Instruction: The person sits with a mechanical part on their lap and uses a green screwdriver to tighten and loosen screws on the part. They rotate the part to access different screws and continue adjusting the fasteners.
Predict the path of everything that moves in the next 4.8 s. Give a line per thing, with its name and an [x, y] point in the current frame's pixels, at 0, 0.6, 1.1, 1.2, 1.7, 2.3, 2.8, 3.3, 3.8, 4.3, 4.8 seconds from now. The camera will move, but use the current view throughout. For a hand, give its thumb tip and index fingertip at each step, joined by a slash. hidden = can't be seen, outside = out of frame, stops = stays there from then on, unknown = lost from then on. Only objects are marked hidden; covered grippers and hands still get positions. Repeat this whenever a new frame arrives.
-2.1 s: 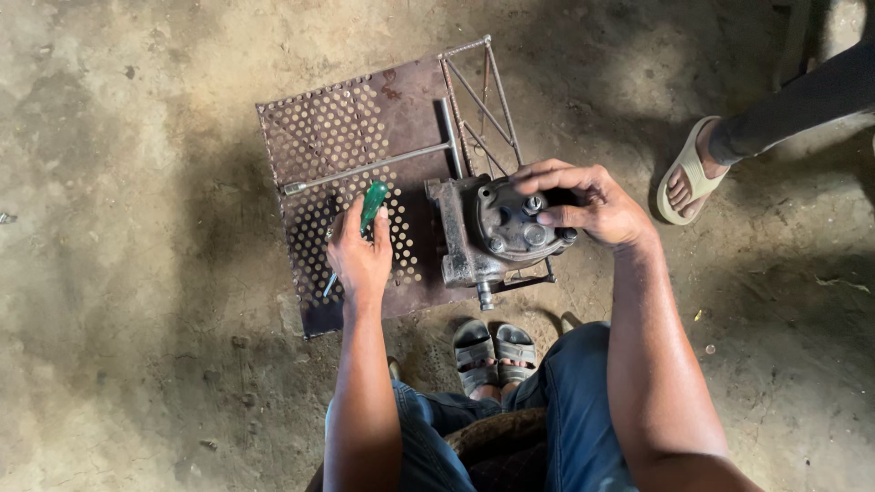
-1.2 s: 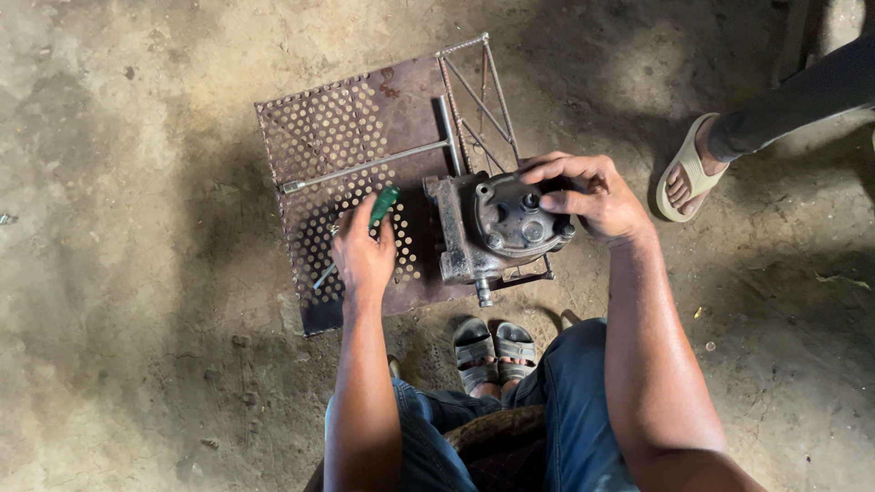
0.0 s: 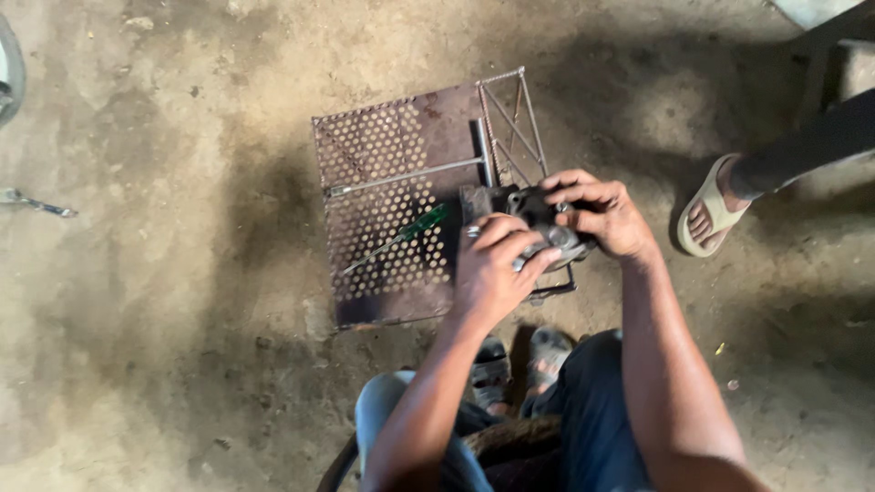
grey metal gearbox housing: [526, 234] [532, 229] [527, 215] [526, 215] [528, 222] stops
left hand: [555, 255]/[538, 241] [532, 246]/[524, 240] [522, 231]/[519, 228] [518, 234]/[518, 230] [514, 241]/[519, 231] stops
right hand: [560, 225]/[551, 201] [595, 193]/[582, 178] [597, 233]/[592, 220] [591, 239]/[588, 216] [580, 242]/[599, 227] [592, 243]/[593, 231] [592, 236]/[597, 228] stops

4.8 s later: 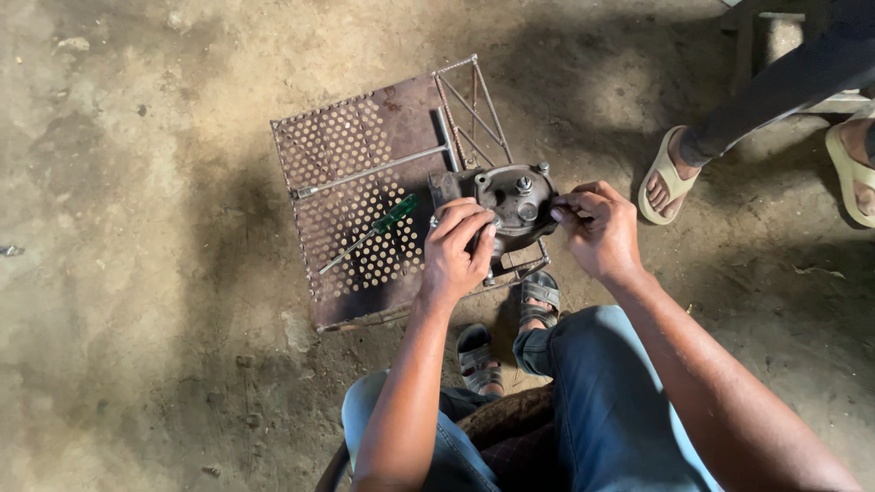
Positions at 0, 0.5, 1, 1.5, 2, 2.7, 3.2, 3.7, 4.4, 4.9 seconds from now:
left hand: [490, 224]/[489, 213] [526, 193]/[515, 177] [532, 201]/[518, 170] [518, 200]/[498, 184] [520, 197]/[503, 183] [526, 194]/[502, 179] [522, 194]/[510, 172] [531, 191]/[506, 172] [523, 195]/[507, 177] [530, 196]/[513, 175]

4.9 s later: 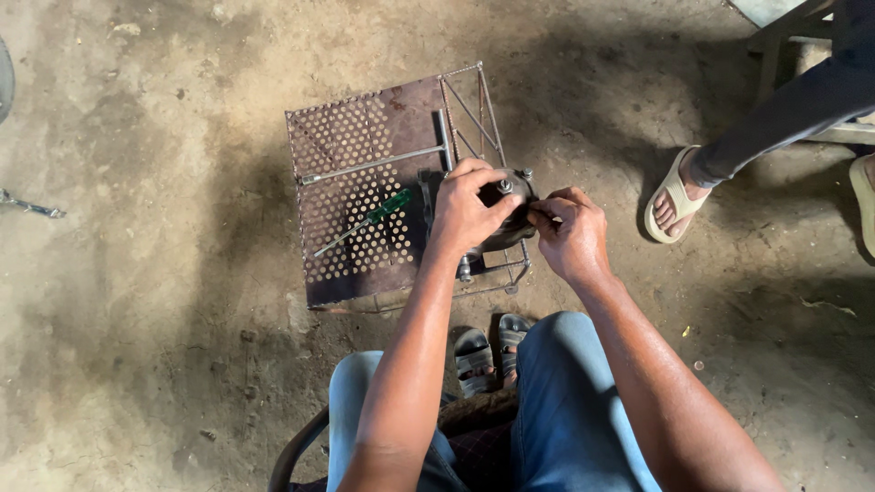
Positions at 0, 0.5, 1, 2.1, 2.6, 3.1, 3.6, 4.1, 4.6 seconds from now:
left hand: [517, 199]/[503, 177] [516, 198]/[500, 179] [513, 197]/[496, 174] [516, 199]/[493, 182] [515, 199]/[497, 178] [517, 200]/[496, 185] [508, 196]/[490, 187] [508, 183]/[498, 180] [394, 191]/[387, 181]

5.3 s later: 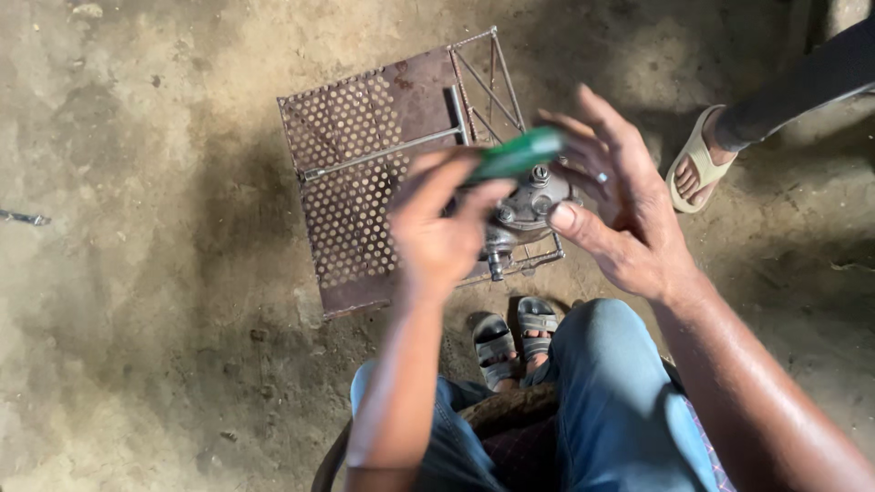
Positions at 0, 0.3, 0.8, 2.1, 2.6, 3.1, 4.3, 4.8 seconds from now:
green-handled screwdriver: [489, 164] [596, 101] [564, 89] [568, 93] [567, 101] [568, 99] [560, 102] [567, 97]
left hand: [497, 185]/[480, 160] [541, 162]/[541, 147] [532, 168]/[535, 162] [514, 188]/[526, 153] [524, 187]/[522, 158] [525, 187]/[522, 159] stops
right hand: [558, 204]/[578, 120] [599, 60]/[628, 22] [548, 44]/[568, 35] [531, 72]/outside [538, 78]/[554, 18] [543, 67]/[560, 15] [541, 70]/[560, 21] [558, 52]/[569, 5]

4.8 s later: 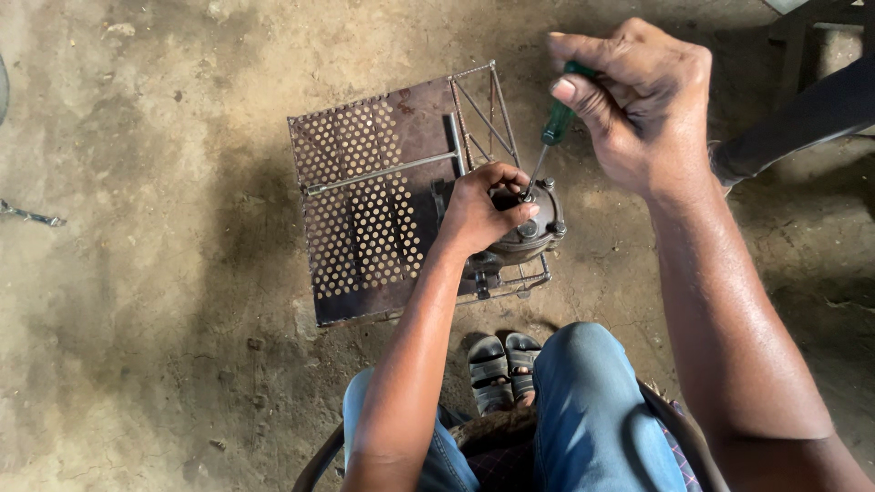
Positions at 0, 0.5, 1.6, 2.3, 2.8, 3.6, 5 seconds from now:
right hand: [548, 85]/[559, 43] [531, 100]/[550, 65] [537, 83]/[547, 47] [536, 88]/[545, 62] [537, 93]/[550, 66] stops

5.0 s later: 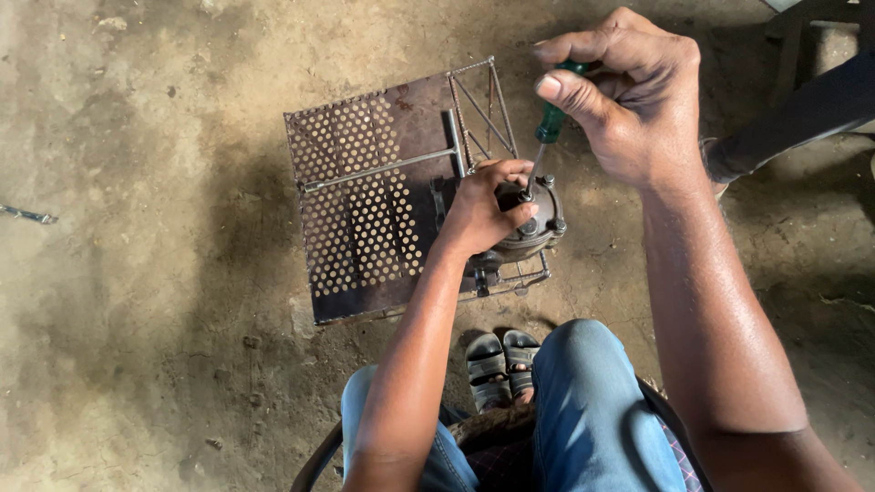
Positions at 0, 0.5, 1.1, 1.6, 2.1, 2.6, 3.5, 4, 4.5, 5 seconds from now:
right hand: [537, 89]/[552, 65] [544, 87]/[555, 59] [524, 98]/[539, 42] [523, 94]/[537, 40] [521, 92]/[540, 34] [513, 104]/[532, 38] [524, 112]/[552, 31] [522, 89]/[529, 32] [521, 98]/[534, 35] [518, 91]/[532, 42]

